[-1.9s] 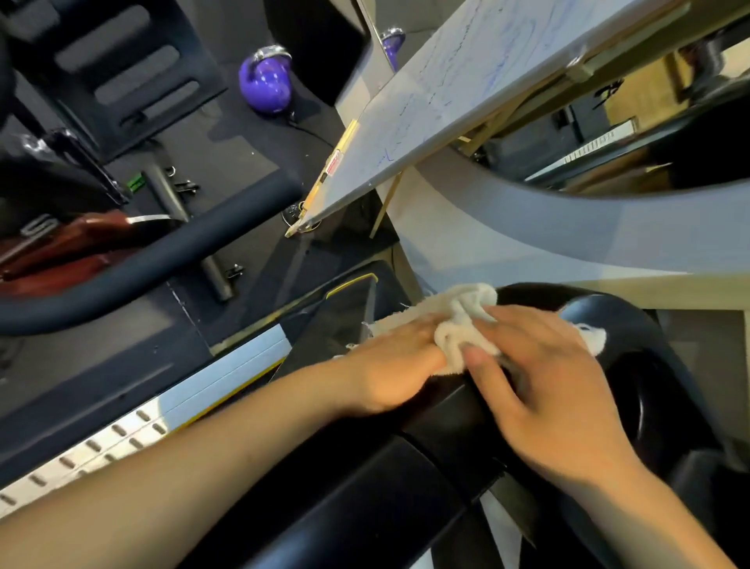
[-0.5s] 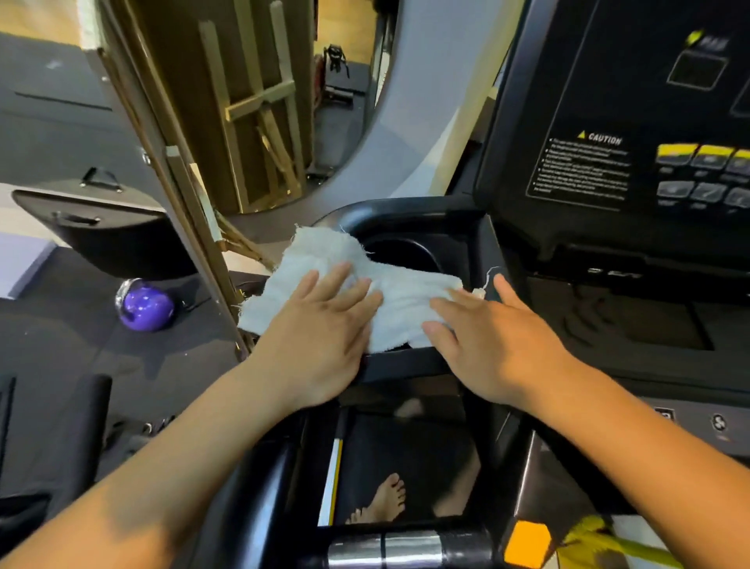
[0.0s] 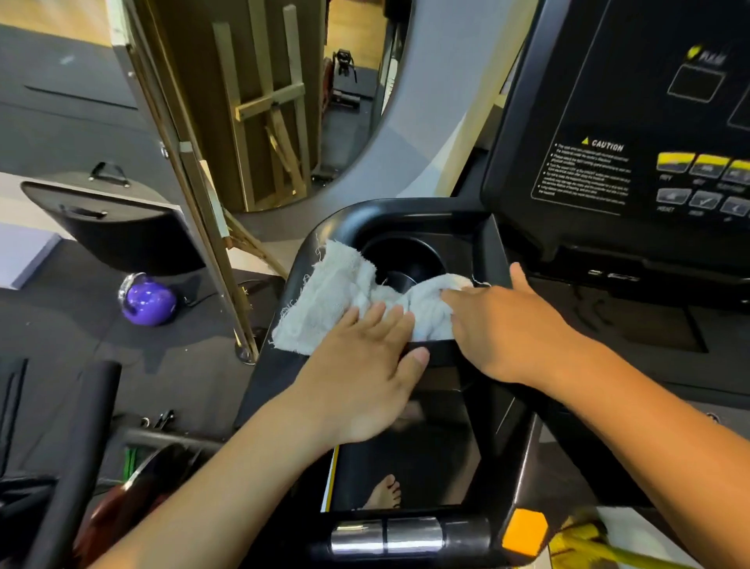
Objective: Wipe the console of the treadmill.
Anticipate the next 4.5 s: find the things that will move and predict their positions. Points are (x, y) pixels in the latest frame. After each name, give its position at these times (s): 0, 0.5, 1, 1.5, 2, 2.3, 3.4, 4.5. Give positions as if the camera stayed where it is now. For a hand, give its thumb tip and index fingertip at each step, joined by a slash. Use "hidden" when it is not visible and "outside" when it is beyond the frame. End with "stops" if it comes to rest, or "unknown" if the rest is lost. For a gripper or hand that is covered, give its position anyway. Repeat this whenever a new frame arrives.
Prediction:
white cleaning cloth: (366, 300) (381, 305) (369, 324) (469, 291) (398, 251) (372, 301) (390, 312) (392, 253)
left hand: (420, 347)/(409, 318) (445, 361)/(431, 349) (349, 348)/(366, 314) (461, 309)/(450, 280) (378, 205)/(373, 205) (403, 278)/(396, 258) (386, 253)/(388, 220) (337, 81)/(359, 138)
right hand: (468, 327)/(450, 308) (445, 312)/(449, 304) (394, 369)/(366, 330) (537, 291)/(489, 240) (499, 256)/(490, 170) (395, 230)/(389, 255) (426, 211)/(394, 233) (325, 152)/(334, 169)

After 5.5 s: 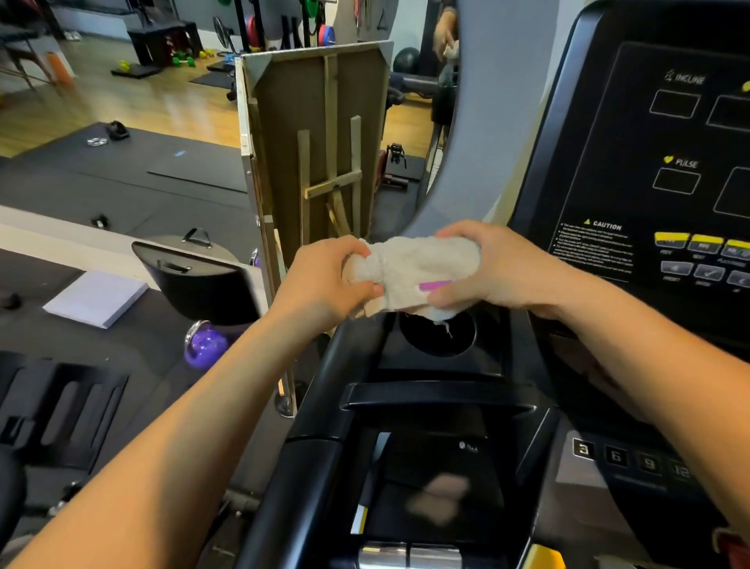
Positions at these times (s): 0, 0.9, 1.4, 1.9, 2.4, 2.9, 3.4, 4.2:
white cleaning cloth: (416, 275) (422, 332) (423, 341) (422, 329) (464, 301) (459, 321) (396, 353) (517, 369)
left hand: (384, 288)/(372, 253) (390, 319)/(384, 279) (390, 319)/(383, 277) (392, 319)/(384, 279) (392, 317)/(385, 277) (389, 319)/(382, 280) (370, 334)/(376, 300) (383, 339)/(377, 303)
right hand: (434, 294)/(438, 251) (421, 338)/(413, 330) (438, 339)/(434, 341) (431, 342)/(413, 352) (486, 317)/(472, 302) (476, 320)/(465, 332) (395, 385)/(388, 366) (521, 407)/(517, 367)

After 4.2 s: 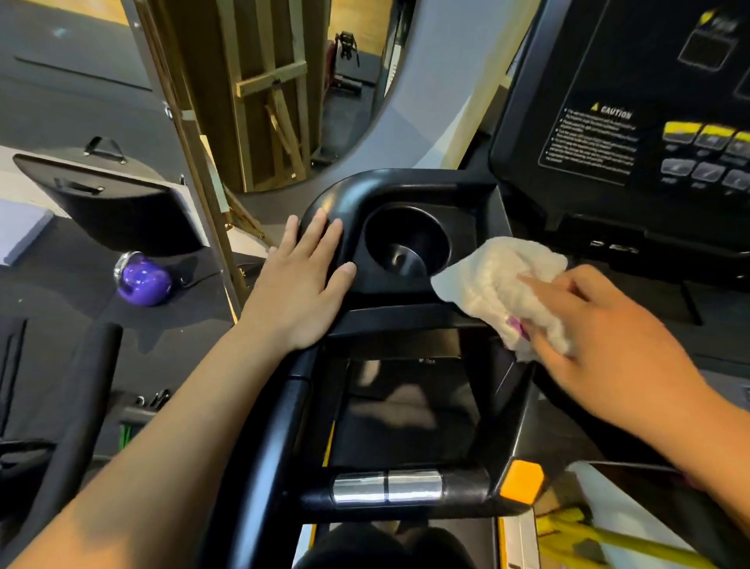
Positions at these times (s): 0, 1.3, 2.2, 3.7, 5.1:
white cleaning cloth: (502, 287) (405, 262) (414, 204) (416, 235) (390, 284)
left hand: (347, 261)/(337, 218) (390, 241)/(386, 216) (398, 197)/(379, 198) (409, 275)/(406, 226) (309, 256)/(322, 220)
right hand: (505, 327)/(500, 285) (446, 299)/(431, 261) (433, 252)/(440, 235) (452, 250)/(467, 239) (423, 287)/(416, 294)

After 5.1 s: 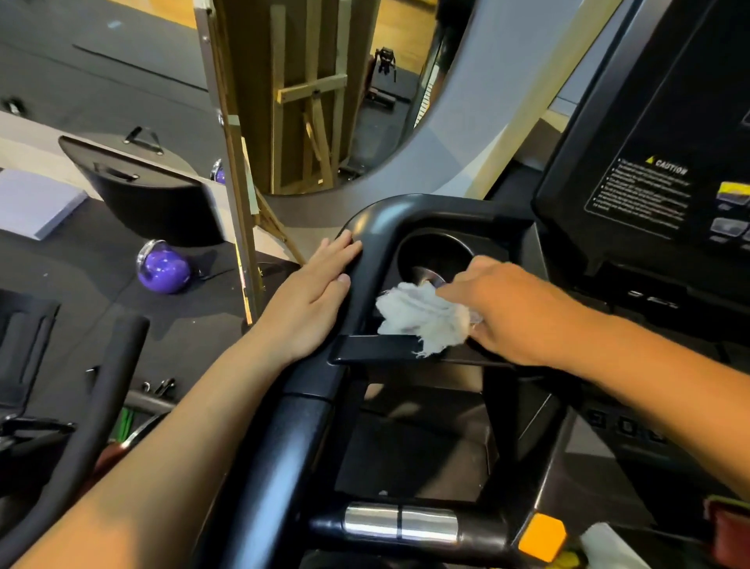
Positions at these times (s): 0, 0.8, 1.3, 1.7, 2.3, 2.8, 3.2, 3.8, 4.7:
white cleaning cloth: (424, 316) (410, 320) (468, 320) (299, 319) (438, 181) (531, 366) (538, 352) (530, 326) (552, 365)
left hand: (343, 276)/(359, 241) (341, 270)/(361, 235) (333, 303)/(331, 264) (279, 405)/(283, 356) (345, 337)/(323, 277) (466, 313)/(452, 269) (498, 353)/(498, 290) (495, 346)/(493, 305) (488, 344)/(497, 308)
right hand: (457, 322)/(450, 329) (445, 320)/(444, 328) (496, 326)/(475, 332) (328, 365)/(310, 336) (463, 212)/(456, 190) (581, 410)/(540, 349) (570, 419)/(541, 366) (520, 367)/(528, 329) (565, 381)/(569, 344)

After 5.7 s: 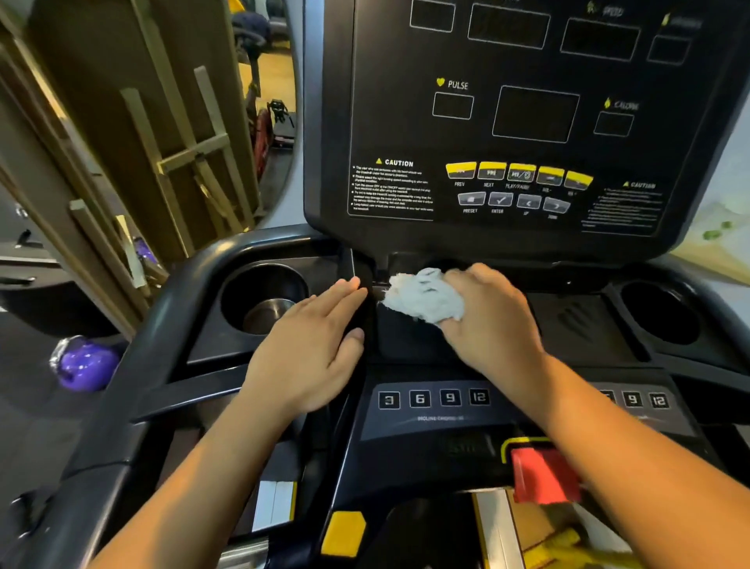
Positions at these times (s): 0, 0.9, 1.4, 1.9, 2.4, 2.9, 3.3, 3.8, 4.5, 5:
white cleaning cloth: (424, 296) (411, 308) (398, 320) (450, 333) (499, 333) (553, 339) (575, 351) (618, 383) (600, 368) (596, 355)
left hand: (359, 329)/(364, 287) (413, 361)/(393, 291) (422, 360)/(386, 283) (424, 365)/(389, 285) (434, 384)/(396, 314) (470, 393)/(429, 322) (502, 380)/(462, 309) (491, 370)/(465, 318) (570, 395)/(546, 339) (574, 385)/(546, 329)
right hand: (439, 315)/(440, 285) (428, 325)/(417, 299) (414, 341)/(404, 326) (476, 362)/(459, 336) (505, 348)/(508, 343) (542, 368)/(563, 361) (573, 368)/(582, 345) (634, 389)/(648, 380) (603, 394)/(614, 364) (588, 343)/(608, 328)

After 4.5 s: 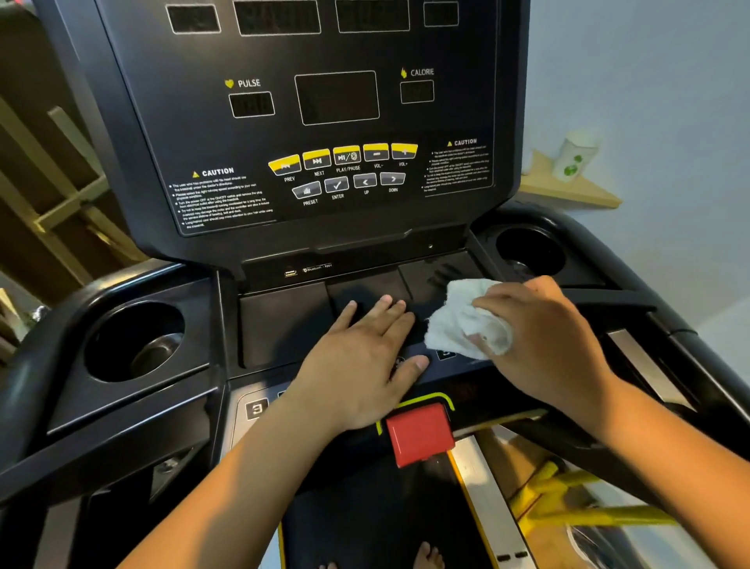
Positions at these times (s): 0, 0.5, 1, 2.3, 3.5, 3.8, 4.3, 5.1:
white cleaning cloth: (466, 319) (459, 308) (450, 291) (424, 275) (515, 277) (547, 336) (551, 360) (532, 390)
left hand: (423, 354)/(412, 306) (431, 343)/(413, 296) (432, 339)/(411, 292) (430, 338)/(410, 296) (433, 349)/(428, 299) (453, 381)/(455, 312) (456, 378)/(458, 313) (468, 391)/(455, 311)
right hand: (474, 342)/(477, 312) (446, 299)/(467, 280) (426, 294)/(458, 286) (429, 278)/(427, 255) (504, 271)/(526, 282) (533, 327)/(560, 343) (551, 353)/(567, 350) (522, 378)/(526, 373)

